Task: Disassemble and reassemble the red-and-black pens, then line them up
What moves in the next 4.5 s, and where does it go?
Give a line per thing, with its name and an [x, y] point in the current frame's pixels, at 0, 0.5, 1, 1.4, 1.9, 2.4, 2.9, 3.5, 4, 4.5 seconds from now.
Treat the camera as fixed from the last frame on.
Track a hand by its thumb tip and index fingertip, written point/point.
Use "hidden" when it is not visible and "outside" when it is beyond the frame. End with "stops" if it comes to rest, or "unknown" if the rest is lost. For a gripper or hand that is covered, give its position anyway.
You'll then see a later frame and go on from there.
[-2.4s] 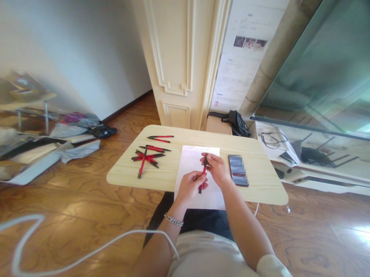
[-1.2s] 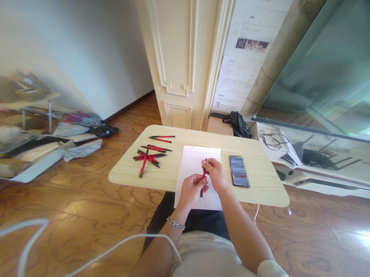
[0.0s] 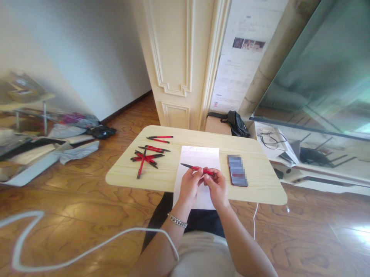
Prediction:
red-and-black pen: [198, 169] [226, 164] [224, 164] [226, 162] [215, 154] [213, 156] [213, 156] [223, 156] [224, 158] [210, 161]
left hand: [203, 169]/[204, 170] [200, 176]/[200, 172] [197, 166]/[198, 161] [199, 171]/[201, 165] [201, 172]/[200, 164] [202, 172]/[200, 163] [201, 172]/[200, 164] [199, 169]/[200, 163] [206, 173]/[207, 169] [208, 164]/[211, 164]
right hand: [207, 176]/[208, 172] [240, 152]/[232, 155] [235, 151]/[229, 155] [231, 148]/[227, 152] [212, 150]/[210, 154] [205, 156]/[204, 157] [206, 156]/[205, 157] [223, 148]/[218, 150] [240, 149]/[227, 155] [225, 160]/[222, 159]

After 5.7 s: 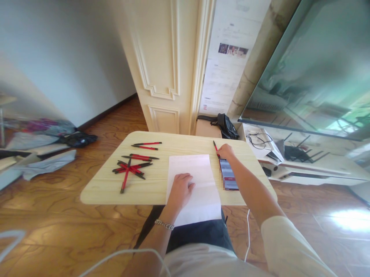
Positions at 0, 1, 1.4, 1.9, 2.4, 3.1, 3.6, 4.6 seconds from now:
red-and-black pen (red barrel): [126, 175] [126, 175] [126, 175] [124, 176] [171, 174] [189, 177] [188, 178] [188, 183]
left hand: [194, 184]/[195, 178] [191, 181]/[192, 177] [160, 182]/[160, 178] [126, 179]/[126, 181] [171, 181]/[170, 182] [193, 182]/[188, 185] [183, 182]/[183, 185] [189, 178]/[193, 180]
right hand: [217, 153]/[220, 152] [214, 147]/[217, 149] [164, 156]/[164, 157] [175, 172]/[173, 172] [201, 185]/[199, 180] [199, 185]/[199, 180] [201, 181]/[200, 176] [189, 166]/[188, 170]

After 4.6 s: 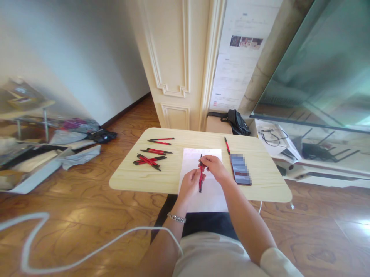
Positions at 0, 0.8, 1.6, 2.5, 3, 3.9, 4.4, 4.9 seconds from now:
red-and-black pen (red barrel): [201, 175] [202, 180] [203, 183] [204, 184] [204, 184] [204, 185] [204, 186] [203, 190]
left hand: [201, 170]/[205, 173] [205, 172]/[206, 179] [206, 174]/[209, 177] [206, 175]/[208, 180] [207, 176]/[209, 179] [207, 176]/[209, 178] [208, 176]/[210, 178] [206, 177]/[208, 174]

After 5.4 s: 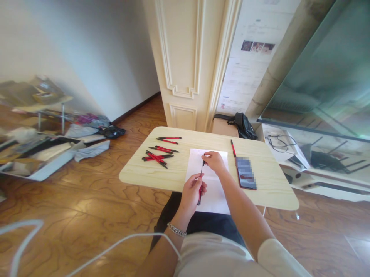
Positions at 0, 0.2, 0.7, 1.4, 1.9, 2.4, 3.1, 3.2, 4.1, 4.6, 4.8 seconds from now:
red-and-black pen (red barrel): [200, 191] [198, 190] [199, 190] [204, 192] [202, 192] [206, 192] [204, 193] [204, 194] [209, 191] [211, 195] [209, 194]
thin pen ink refill: [202, 169] [198, 170] [200, 170] [205, 171] [203, 170] [207, 170] [211, 165] stops
left hand: [203, 178]/[204, 175] [200, 178]/[201, 175] [202, 177]/[203, 174] [206, 179]/[208, 177] [205, 178]/[206, 176] [208, 179]/[210, 177] [208, 179]/[209, 178] [207, 179]/[209, 179] [211, 177]/[215, 184] [212, 179]/[213, 186] [210, 178]/[211, 184]
right hand: [202, 156]/[203, 157] [199, 160]/[201, 161] [203, 156]/[202, 161] [208, 158]/[209, 163] [207, 163]/[209, 165] [208, 172]/[207, 174] [210, 165]/[212, 165] [210, 165]/[212, 166] [213, 178]/[207, 176] [217, 164]/[216, 165] [216, 164]/[215, 166]

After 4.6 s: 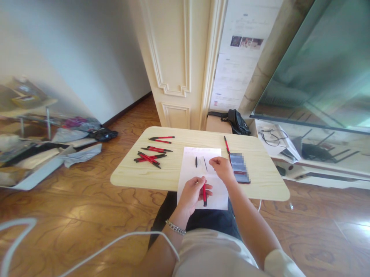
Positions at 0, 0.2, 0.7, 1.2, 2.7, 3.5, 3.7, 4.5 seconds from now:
red-and-black pen (red barrel): [204, 192] [203, 192] [201, 188] [208, 180] [214, 165] [213, 162] [211, 161] [204, 172]
left hand: [205, 177]/[206, 183] [203, 176]/[204, 182] [200, 174]/[202, 178] [205, 175]/[205, 173] [206, 179]/[207, 178] [205, 179]/[206, 178] [204, 176]/[205, 175] [205, 177]/[206, 172]
right hand: [210, 162]/[209, 162] [210, 161]/[209, 163] [212, 159]/[211, 159] [209, 177]/[208, 174] [216, 171]/[213, 172] [213, 159]/[215, 163] [211, 159]/[210, 163] [205, 172]/[204, 174]

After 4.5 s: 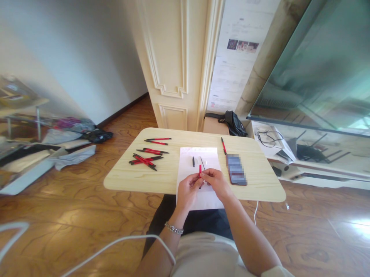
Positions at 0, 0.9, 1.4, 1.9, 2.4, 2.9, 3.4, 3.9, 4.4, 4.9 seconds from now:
thin pen ink refill: [202, 163] [202, 163] [202, 163] [202, 163] [202, 163] [202, 163] [200, 163] [200, 162] [204, 159] [207, 153]
right hand: [202, 174]/[201, 176] [208, 163]/[205, 162] [209, 161]/[208, 160] [206, 165]/[203, 163] [205, 169]/[201, 169] [207, 166]/[202, 165] [200, 162]/[202, 162] [202, 161]/[204, 161] [203, 155]/[202, 156] [209, 150]/[207, 148]

